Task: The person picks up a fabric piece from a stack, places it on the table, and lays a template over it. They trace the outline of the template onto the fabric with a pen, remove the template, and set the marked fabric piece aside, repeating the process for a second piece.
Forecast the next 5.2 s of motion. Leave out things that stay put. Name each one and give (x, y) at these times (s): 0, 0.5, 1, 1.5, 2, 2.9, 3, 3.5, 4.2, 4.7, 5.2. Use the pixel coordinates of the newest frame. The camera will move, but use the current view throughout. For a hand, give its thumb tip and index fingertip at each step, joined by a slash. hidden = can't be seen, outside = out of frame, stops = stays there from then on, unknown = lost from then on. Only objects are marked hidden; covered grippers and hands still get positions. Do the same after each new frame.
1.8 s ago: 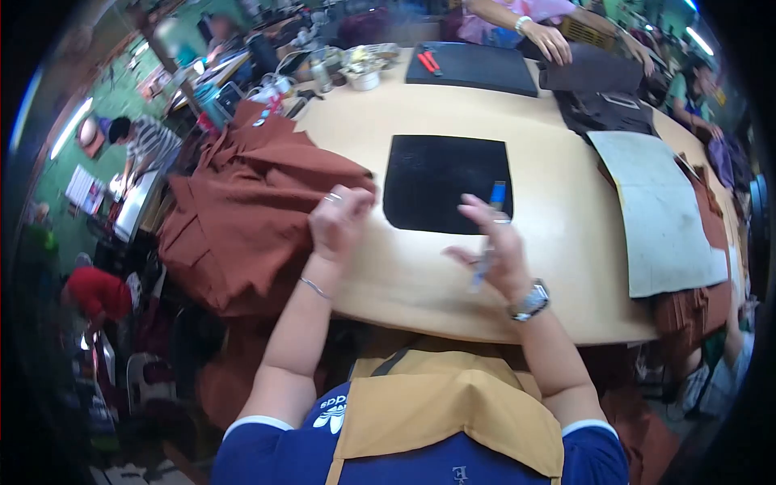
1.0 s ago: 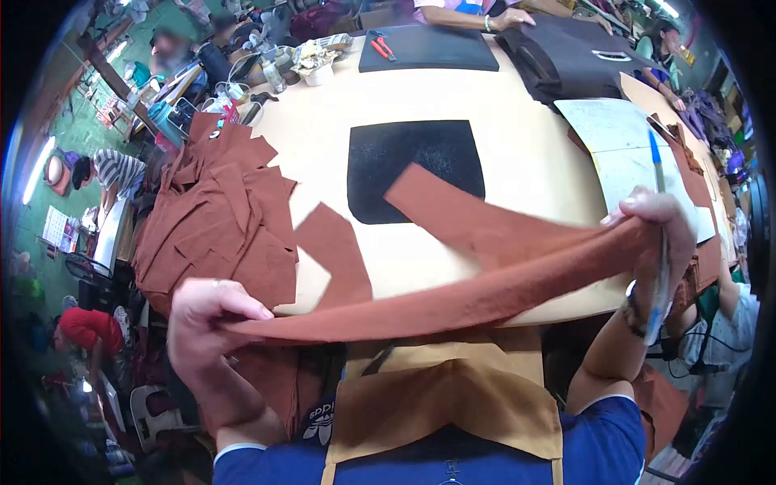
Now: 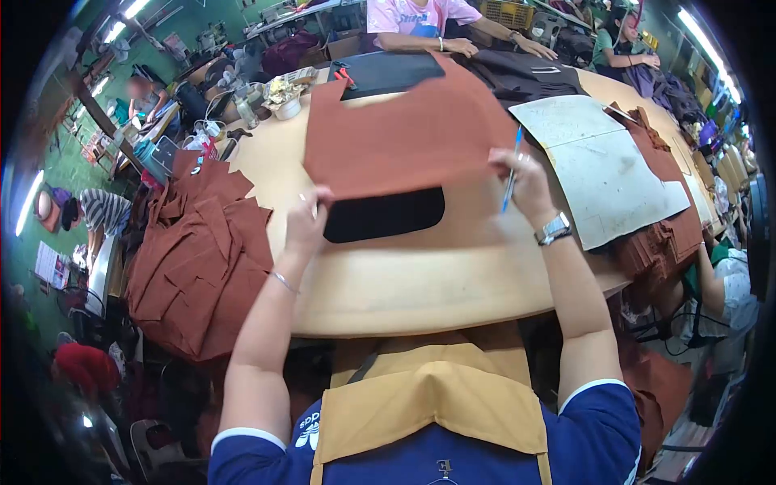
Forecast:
blue ballpoint pen: (512, 170) (514, 265) (608, 269) (653, 181) (614, 210) (546, 252) (546, 252) (542, 248) (556, 257) (557, 259) (566, 254)
rust-brown fabric bag panel: (410, 143) (408, 218) (415, 245) (423, 315) stops
pale grey bag template: (594, 164) (594, 164) (594, 164) (606, 129) (355, 128) (416, 235) (416, 235) (416, 234) (414, 239) stops
left hand: (323, 200)/(326, 194) (332, 284)/(335, 277) (342, 313)/(341, 307) (317, 310)/(322, 301) (329, 210)/(373, 203) (323, 246)/(308, 225) (323, 246)/(308, 225) (324, 246)/(306, 228) (321, 247)/(303, 231) stops
right hand: (502, 170)/(494, 158) (507, 264)/(502, 255) (602, 244)/(617, 243) (629, 136)/(633, 130) (537, 73)/(533, 35) (518, 256)/(530, 229) (518, 256)/(531, 229) (518, 256)/(532, 232) (533, 250)/(537, 237) (533, 250)/(537, 240) (543, 241)/(546, 235)

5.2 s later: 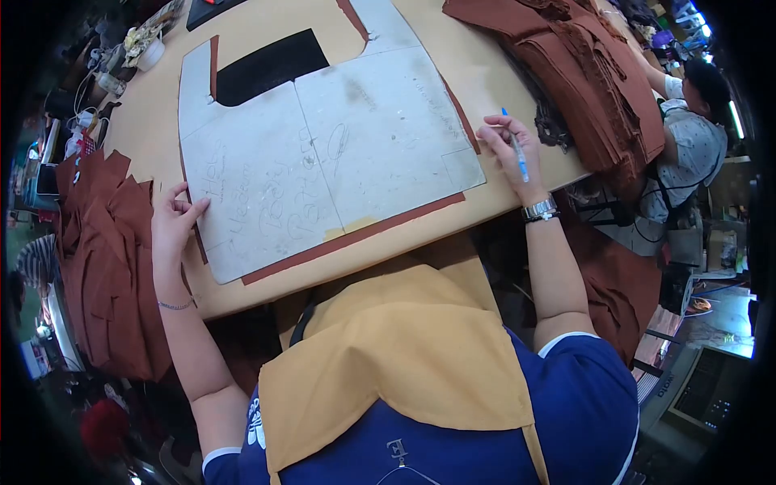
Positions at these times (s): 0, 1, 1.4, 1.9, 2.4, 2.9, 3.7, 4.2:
blue ballpoint pen: (515, 145) (526, 124) (424, 77) (328, 56) (325, 63) (253, 64) (257, 54) (412, 29)
pale grey bag template: (315, 152) (324, 147) (337, 149) (337, 155) (338, 159) (334, 165) (338, 159) hidden
left hand: (204, 201)/(186, 184) (198, 160)/(183, 140) (280, 118)/(269, 87) (282, 123)/(271, 91) (263, 137)/(248, 120) (266, 137)/(230, 114) (266, 136)/(231, 115) unknown
right hand: (483, 130)/(485, 122) (515, 97)/(491, 92) (394, 77)/(390, 68) (302, 67)/(306, 67) (301, 74)/(305, 74) (231, 80)/(235, 79) (237, 67)/(238, 67) (385, 34)/(387, 37)

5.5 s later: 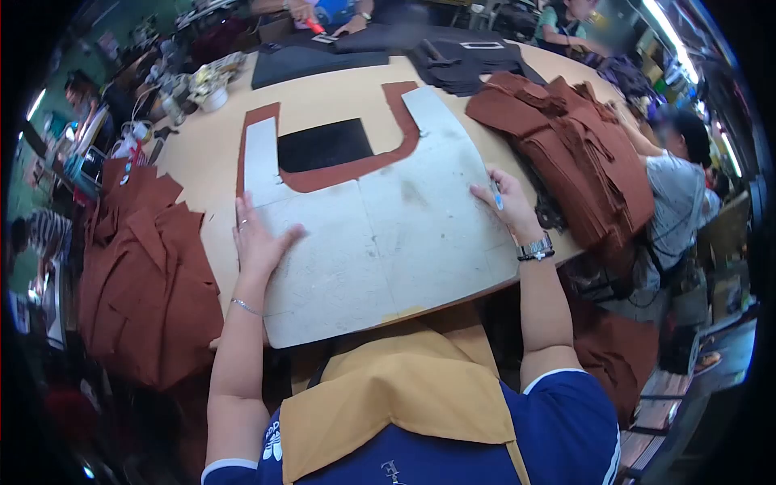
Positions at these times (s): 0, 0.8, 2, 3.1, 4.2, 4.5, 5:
blue ballpoint pen: (497, 196) (476, 181) (442, 194) (369, 228) (394, 208) (449, 192) (469, 197)
rust-brown fabric bag panel: (352, 173) (334, 220) (222, 443) (189, 420) stops
pale grey bag template: (378, 242) (522, 142) stops
rust-brown fabric bag panel: hidden hidden hidden hidden hidden (145, 304) (137, 272)
left hand: (290, 219)/(245, 193) (233, 192)/(230, 192) (229, 418)/(211, 428) (292, 281)/(284, 261) (263, 260)/(243, 235) (130, 300)/(109, 295) (116, 268)/(114, 262)
right hand: (475, 185)/(473, 176) (459, 172)/(468, 148) (421, 197)/(422, 180) (375, 230)/(366, 220) (407, 214)/(384, 182) (457, 203)/(453, 167) (455, 204)/(459, 179)

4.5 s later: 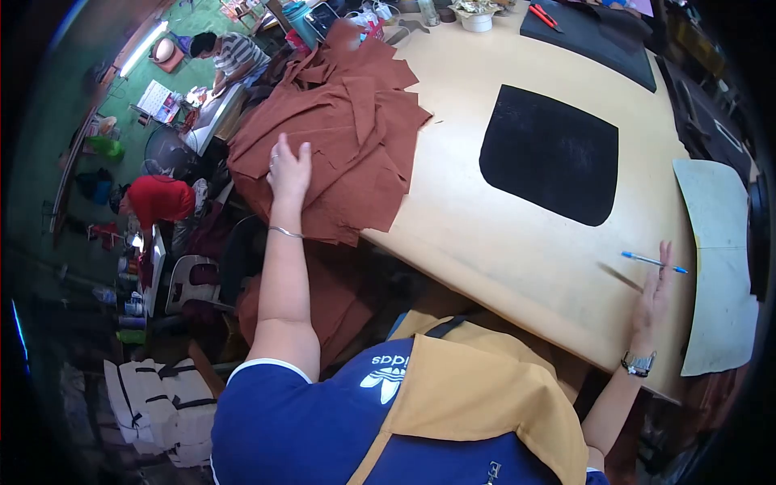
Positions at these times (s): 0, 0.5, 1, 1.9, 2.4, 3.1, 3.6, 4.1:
blue ballpoint pen: (655, 262) (666, 281) (616, 263) hidden (696, 213) (617, 339) (588, 219) (555, 166)
rust-brown fabric bag panel: (321, 158) (334, 128) (539, 184) (622, 46) (598, 91) (554, 215) (544, 227) (533, 234)
left hand: (307, 146)/(287, 131) (313, 112)/(313, 106) (534, 226)/(546, 221) outside (514, 112)/(518, 105) (458, 257)/(457, 248) (551, 190)/(546, 152) (538, 186)/(519, 133)
right hand: (653, 277)/(671, 242) (653, 277)/(671, 259) (612, 246)/(613, 224) unknown

